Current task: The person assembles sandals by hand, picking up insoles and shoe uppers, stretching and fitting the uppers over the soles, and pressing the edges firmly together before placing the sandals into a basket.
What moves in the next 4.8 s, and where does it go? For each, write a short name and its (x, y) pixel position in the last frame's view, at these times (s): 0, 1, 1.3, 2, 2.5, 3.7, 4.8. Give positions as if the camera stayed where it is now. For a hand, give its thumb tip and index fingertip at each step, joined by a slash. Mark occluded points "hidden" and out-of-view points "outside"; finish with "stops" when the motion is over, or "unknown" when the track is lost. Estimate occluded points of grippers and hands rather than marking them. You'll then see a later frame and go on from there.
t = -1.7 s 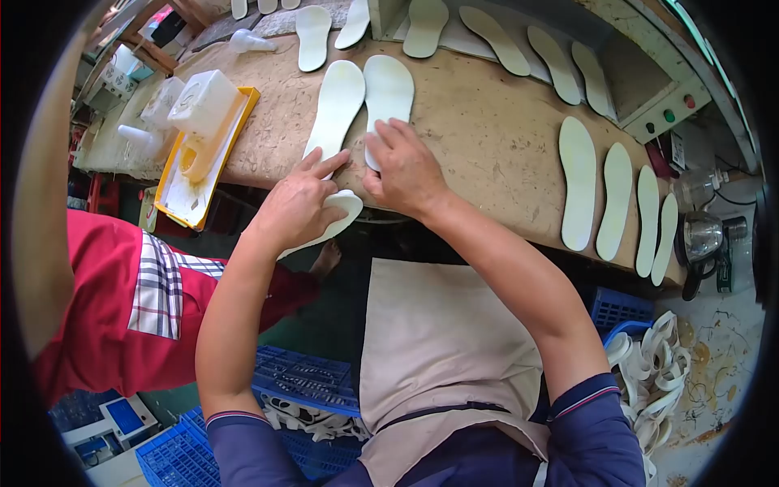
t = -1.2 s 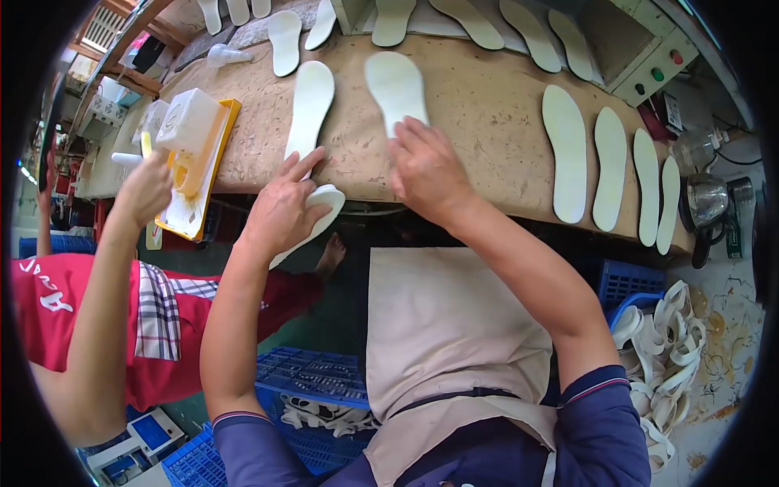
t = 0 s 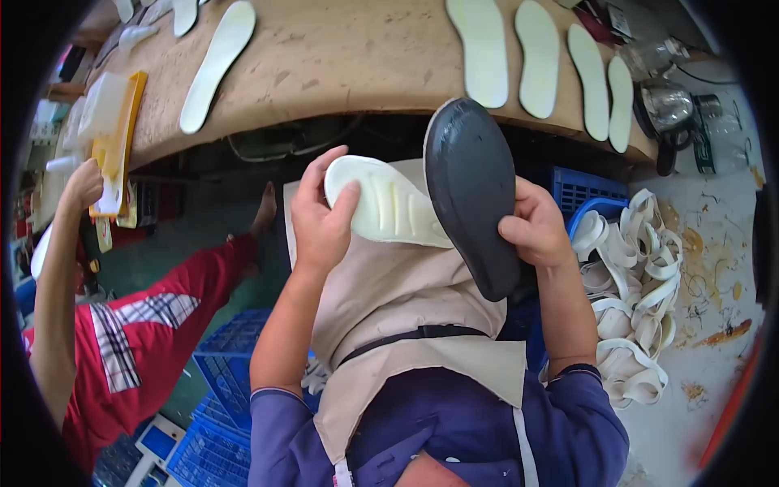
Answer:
white and black insole: (472, 195) (389, 224) (388, 226) (377, 261) (365, 261) (371, 231) (375, 242)
white strapped sandal upper: (389, 205) (337, 220) (338, 225) (370, 223) (345, 218) (341, 243) (352, 253)
left hand: (357, 183)/(342, 149) (323, 177)/(351, 174) (326, 181)/(352, 176) (315, 227)/(342, 226) (269, 236)/(294, 215) (304, 196)/(329, 191) (352, 254)/(361, 232)
right hand: (501, 225)/(473, 190) (402, 228)/(410, 229) (399, 227)/(399, 222) (391, 272)/(413, 258) (434, 255)/(403, 253) (370, 223)/(358, 179) (372, 248)/(357, 190)

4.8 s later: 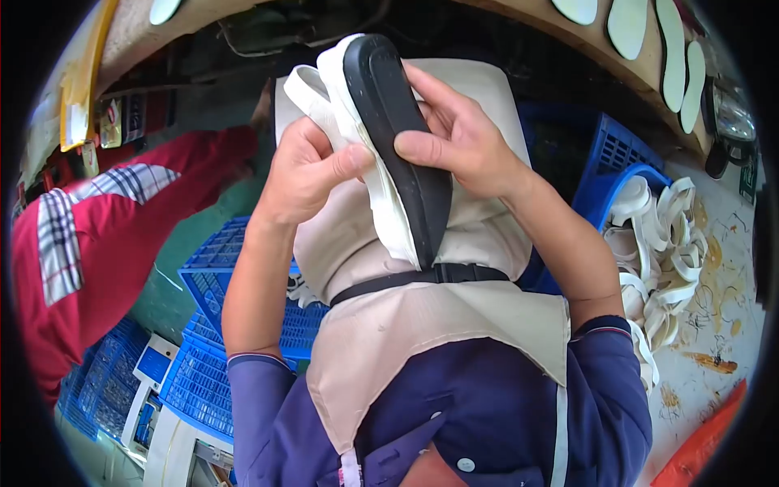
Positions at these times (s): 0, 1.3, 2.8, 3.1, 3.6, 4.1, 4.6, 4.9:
white and black insole: (402, 140) outside (295, 47) (380, 7) hidden hidden hidden hidden
white strapped sandal upper: (365, 152) outside (343, 43) (411, 66) (380, 88) (391, 108) (361, 112) (368, 131)
left hand: (365, 153)/(381, 124) (402, 38)/outside (280, 44)/(338, 29) (361, 66)/(381, 37) (340, 40)/(332, 16) (327, 34)/(360, 43) (312, 48)/(319, 42) (313, 65)/(341, 76)
right hand: (399, 147)/(383, 67) (403, 153)/outside (384, 148)/(384, 125) (419, 18)/outside (396, 13)/outside (390, 8)/(394, 39) (327, 34)/(360, 54) (318, 49)/(340, 80)

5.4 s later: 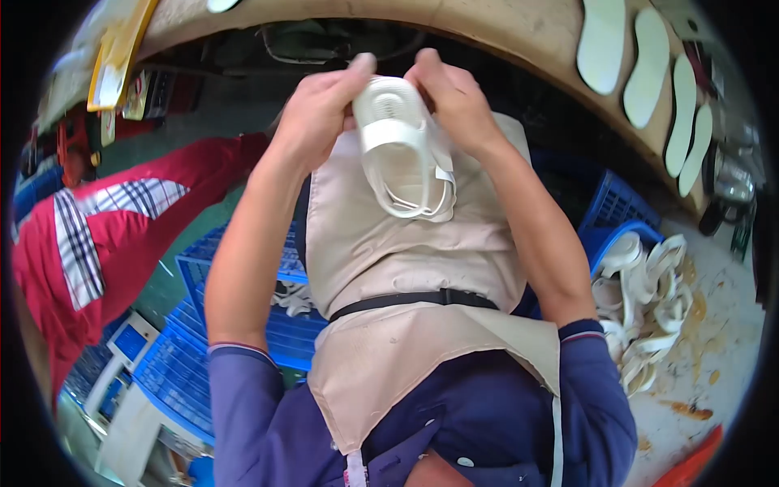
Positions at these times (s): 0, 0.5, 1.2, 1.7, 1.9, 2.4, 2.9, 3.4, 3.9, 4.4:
white strapped sandal upper: (404, 146) (401, 169) (406, 168) (375, 180) (373, 178) (357, 193) (335, 199) (341, 212) stops
left hand: (361, 66)/(381, 87) (387, 63)/(399, 103) (372, 112)/(390, 128) (339, 104)/(353, 120) (339, 90)/(351, 107) (334, 113)/(334, 133) (255, 152)/(277, 160) (276, 158)/(291, 177) (269, 170)/(294, 185) (275, 169)/(289, 185)
right hand: (400, 73)/(401, 93) (388, 139)/(383, 127) (391, 137)/(391, 132) (353, 157)/(358, 138) (346, 159)/(354, 145) (328, 179)/(341, 162) (395, 184)/(386, 173) (378, 173)/(381, 171) (353, 185)/(356, 185) (338, 190)/(343, 188)

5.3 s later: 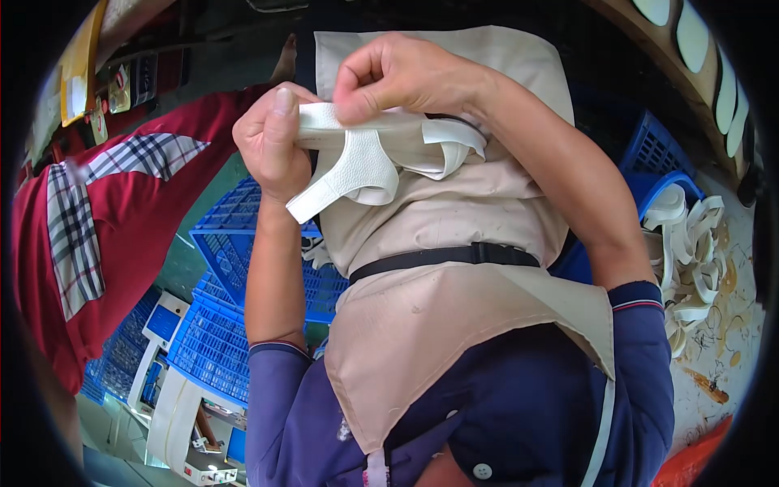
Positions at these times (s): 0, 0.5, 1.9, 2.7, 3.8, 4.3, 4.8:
white strapped sandal upper: (371, 149) (352, 141) (428, 136) (437, 134) (380, 149) (380, 145) (365, 162)
left hand: (285, 91)/(317, 110) (280, 86)/(309, 102) (337, 34)/(328, 24) (378, 8)/(420, 31) (259, 112)/(325, 77) (255, 126)/(317, 90) (244, 150)/(321, 103)
right hand: (337, 121)/(346, 117) (377, 117)/(363, 85) (418, 2)/(413, 14) outside/(409, 36) (369, 77)/(360, 86) (383, 96)/(389, 124) (387, 142)/(357, 80)

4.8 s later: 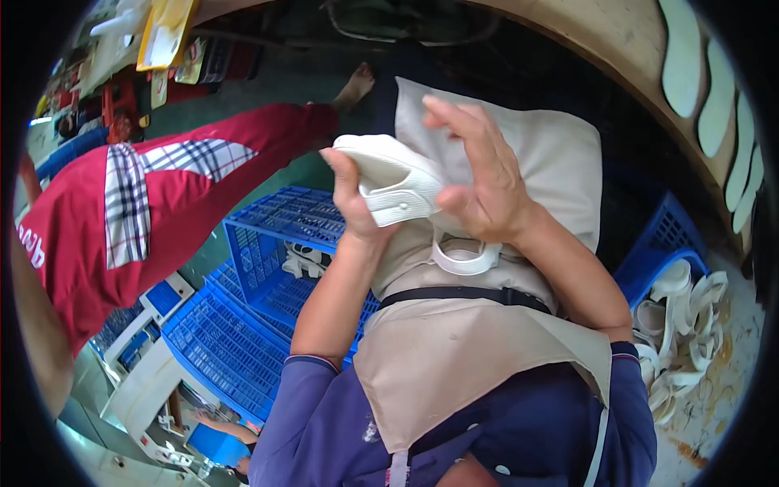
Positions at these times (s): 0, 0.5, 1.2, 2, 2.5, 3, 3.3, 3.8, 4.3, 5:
white and black insole: hidden hidden hidden hidden hidden hidden hidden (448, 155) (467, 161) (474, 169)
white strapped sandal upper: (408, 195) (404, 191) (453, 227) (477, 216) (504, 206) (498, 194) (503, 188) (465, 164) (484, 152) (494, 163)
left hand: (311, 158)/(383, 138) (296, 144)/(391, 118) (456, 81)/(448, 128) (477, 92)/(493, 106) (492, 115)/(506, 131) (459, 69)/(483, 96) (466, 62)/(485, 86) (381, 76)/(430, 80) (419, 86)/(459, 110) (415, 103)/(438, 104)
right hand: (433, 180)/(418, 128) (405, 199)/(384, 122) (471, 158)/(459, 145) (505, 152)/(480, 133) (546, 141)/(509, 130) (500, 121)/(486, 124) (494, 127)/(486, 131) (527, 55)/(487, 58) (480, 162)/(502, 104) (511, 116)/(487, 91)

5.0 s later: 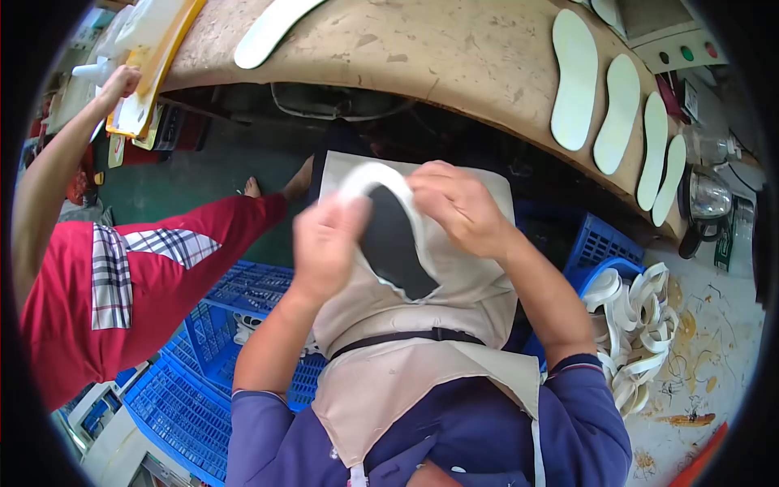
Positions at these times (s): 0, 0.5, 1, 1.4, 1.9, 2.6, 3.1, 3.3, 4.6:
white and black insole: (393, 241) (428, 234) (403, 217) (474, 261) (385, 262) (408, 274) (457, 278) (469, 277) hidden
white strapped sandal upper: (408, 234) (444, 236) (412, 214) (463, 251) (378, 259) (400, 275) (454, 276) (465, 275) hidden
left hand: (347, 197)/(364, 193) (403, 225)/(415, 218) (405, 227)/(408, 221) (382, 215)/(383, 219) (368, 206)/(384, 212) (376, 212)/(379, 215) (428, 249)/(416, 204) (421, 281)/(400, 225) (368, 299)/(380, 266)
right hand: (415, 198)/(400, 178) (420, 155)/(393, 145) (432, 243)/(431, 208) (446, 205)/(430, 206) (401, 208)/(412, 211) (411, 272)/(409, 205) (450, 189)/(441, 169) (465, 186)/(457, 180) (612, 298)/(622, 283)

